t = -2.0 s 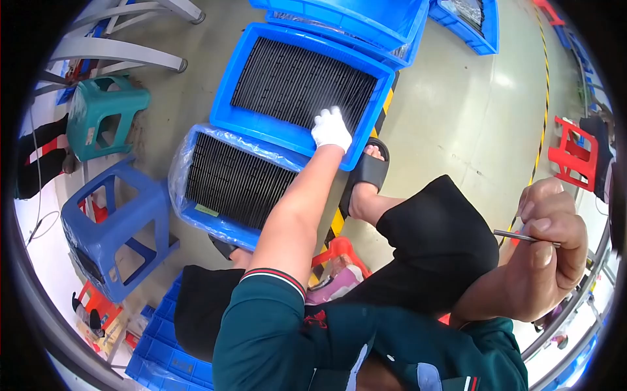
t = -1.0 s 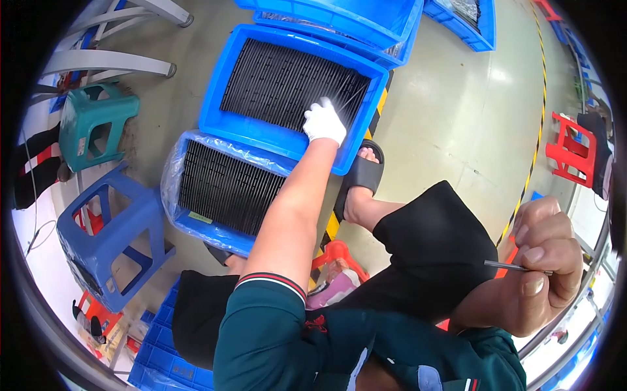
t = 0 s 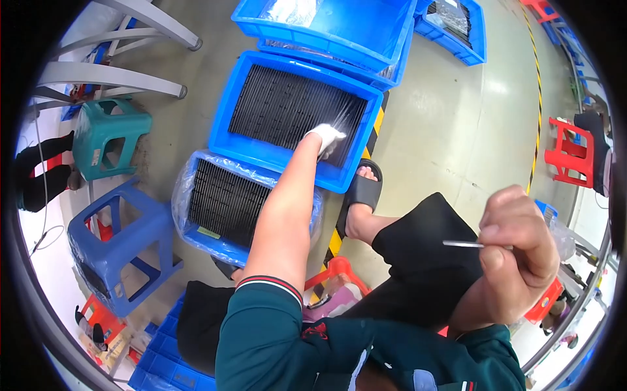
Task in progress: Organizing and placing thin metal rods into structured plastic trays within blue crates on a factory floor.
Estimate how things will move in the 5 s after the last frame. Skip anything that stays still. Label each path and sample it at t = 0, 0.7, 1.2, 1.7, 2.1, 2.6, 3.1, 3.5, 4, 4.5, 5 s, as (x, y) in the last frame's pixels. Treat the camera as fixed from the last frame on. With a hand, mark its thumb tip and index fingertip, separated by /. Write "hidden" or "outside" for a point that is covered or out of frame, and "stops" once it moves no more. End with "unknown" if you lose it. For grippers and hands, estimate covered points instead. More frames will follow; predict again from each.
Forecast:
small metal pin: (476, 244) (233, 265) (198, 289) (180, 230) (162, 236) (152, 269) (171, 299) (179, 300) (187, 299) (193, 316) (191, 313)
bundle of thin black rods: (337, 125) (311, 296) (274, 338) (162, 286) (152, 291) (145, 300) (144, 304) (151, 293) (150, 299) (153, 297) (154, 290)
left hand: (346, 137)/(337, 142) (325, 321)/(336, 300) (274, 345)/(297, 320) (144, 282)/(140, 262) (141, 306)/(128, 272) (131, 287)/(120, 272) (129, 295)/(121, 287) (140, 285)/(134, 276) (144, 292)/(136, 282) (150, 291)/(142, 279) (151, 284)/(143, 273)
right hand: (475, 252)/(488, 234) (229, 263)/(219, 246) (185, 285)/(187, 275) (179, 228)/(181, 213) (163, 232)/(166, 226) (149, 268)/(150, 255) (169, 303)/(166, 288) (179, 301)/(176, 293) (185, 299)/(184, 290) (194, 313)/(192, 313) (192, 312)/(192, 309)

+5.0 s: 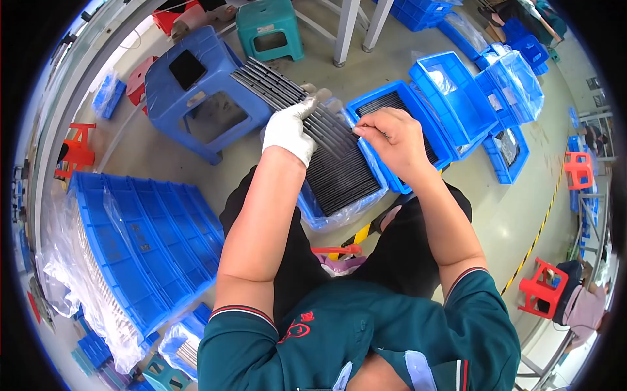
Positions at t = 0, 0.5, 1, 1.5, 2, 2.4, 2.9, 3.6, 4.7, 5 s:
small metal pin: (352, 131) (351, 130) (350, 129) (349, 137) (349, 133) (371, 107) (340, 135) stops
right hand: (360, 130)/(364, 128) (354, 135)/(357, 132) (356, 130)/(360, 127) (357, 135)/(359, 131) (357, 131)/(359, 126) (370, 107)/(372, 106) (349, 133)/(352, 130) (349, 134)/(352, 130) (351, 130)/(352, 126) (351, 135)/(353, 130)

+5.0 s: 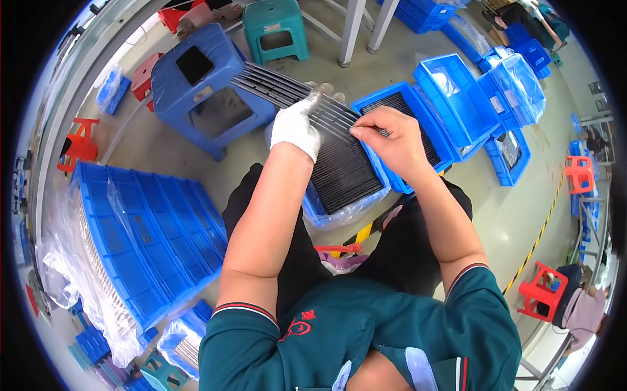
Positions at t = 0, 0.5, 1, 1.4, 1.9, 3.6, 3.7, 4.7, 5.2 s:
small metal pin: (350, 131) (345, 133) (357, 127) (352, 126) (353, 128) (441, 136) (440, 134) (430, 136) (429, 134)
bundle of thin black rods: (297, 102) (292, 103) (295, 103) (297, 100) (304, 106) (351, 187) (350, 186) (355, 189) (352, 191)
left hand: (317, 92)/(314, 87) (311, 93)/(309, 87) (312, 91)/(313, 87) (312, 89)/(313, 82) (317, 98)/(317, 92) (345, 189)/(342, 183) (343, 188)/(341, 184) (349, 191)/(345, 178) (334, 200)/(335, 196)
right hand: (356, 131)/(358, 127) (356, 131)/(357, 128) (363, 122)/(364, 121) (359, 125)/(360, 125) (360, 125)/(363, 124) (444, 139)/(445, 135) (443, 138)/(445, 134) (436, 138)/(438, 134) (433, 139)/(434, 135)

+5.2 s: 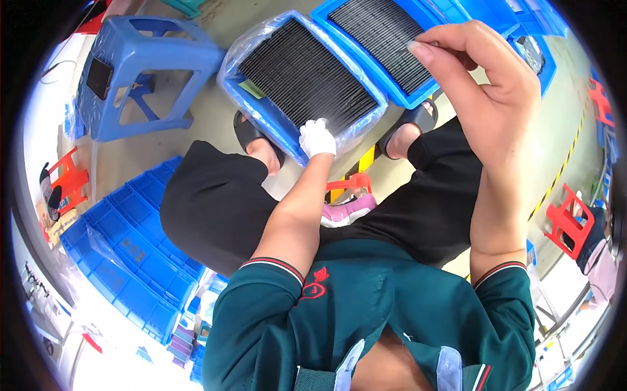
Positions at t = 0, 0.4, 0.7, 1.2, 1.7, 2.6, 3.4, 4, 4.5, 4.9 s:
small metal pin: (413, 45) (414, 45) (426, 47) (417, 49) (407, 42) (404, 45) (406, 45) (407, 27) (423, 26) (538, 59)
left hand: (323, 129)/(324, 123) (319, 124)/(319, 121) (315, 115)/(309, 118) (303, 111)/(313, 120) (331, 126)/(329, 126) (338, 119)/(337, 119) (302, 109)/(292, 112) (242, 124)/(247, 110) (307, 124)/(301, 119) (325, 79)/(304, 72)
right hand: (425, 53)/(425, 45) (422, 53)/(424, 46) (435, 57)/(437, 50) (434, 54)/(441, 47) (427, 51)/(435, 45) (421, 56)/(427, 47) (415, 51)/(418, 43) (428, 20)/(434, 7) (428, 33)/(433, 24) (548, 68)/(550, 62)

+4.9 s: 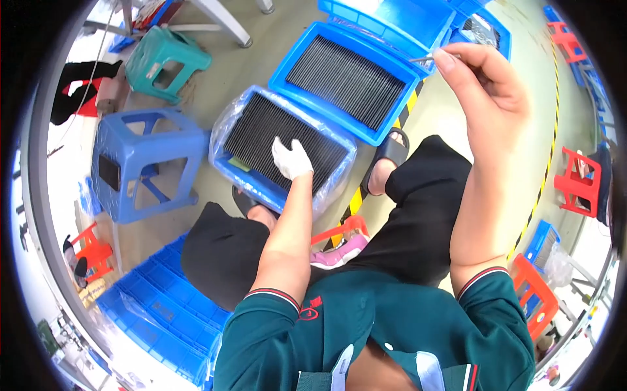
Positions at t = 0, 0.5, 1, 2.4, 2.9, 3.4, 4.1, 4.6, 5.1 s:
small metal pin: (429, 59) (516, 104) (523, 116) (250, 137) (265, 220) (265, 68) (231, 93) (244, 100) (227, 153)
bundle of thin black rods: hidden hidden (366, 89) (311, 212) (313, 246) (190, 158) (186, 160) (173, 176) (183, 172)
left hand: (297, 140)/(278, 139) (368, 107)/(359, 96) (364, 92)/(357, 85) (317, 220)/(327, 185) (316, 230)/(336, 217) (169, 145)/(172, 125) (165, 149)/(163, 132) (151, 162)/(150, 153) (166, 156)/(164, 148)
right hand: (442, 61)/(443, 52) (528, 104)/(523, 99) (529, 114)/(530, 117) (254, 129)/(252, 124) (254, 216)/(258, 212) (275, 61)/(274, 64) (238, 86)/(239, 87) (242, 94)/(243, 91) (233, 147)/(233, 140)

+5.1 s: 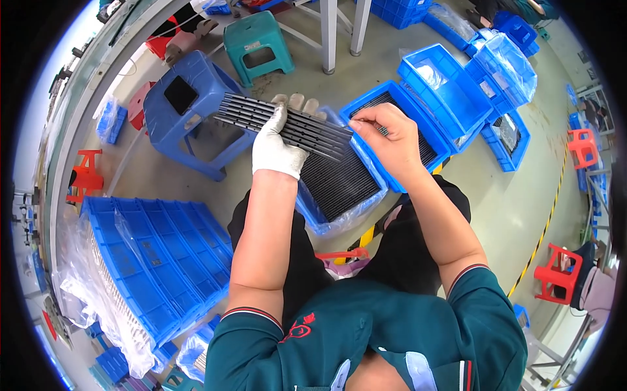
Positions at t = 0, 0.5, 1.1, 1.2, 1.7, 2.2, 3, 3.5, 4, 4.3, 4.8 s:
small metal pin: (348, 126) (343, 141) (349, 130) (347, 133) hidden hidden (338, 137) (340, 135) (336, 144) (332, 146) (327, 153)
left hand: (279, 105)/(282, 98) (288, 108)/(292, 105) (288, 113)/(287, 102) (288, 113)/(286, 102) (292, 118)/(286, 107) (293, 118)/(288, 110) (291, 117)/(287, 110) (287, 115)/(286, 106) (295, 116)/(291, 105) (289, 115)/(289, 106) (288, 117)/(287, 108)
right hand: (355, 124)/(358, 120) (352, 136)/(355, 133) (356, 128)/(360, 123) (356, 130)/(358, 125) (341, 148)/(343, 146) (346, 142)/(348, 140) (344, 137)/(347, 133) (349, 128)/(351, 125) (344, 140)/(346, 136) (340, 141)/(344, 138) (335, 153)/(335, 148)

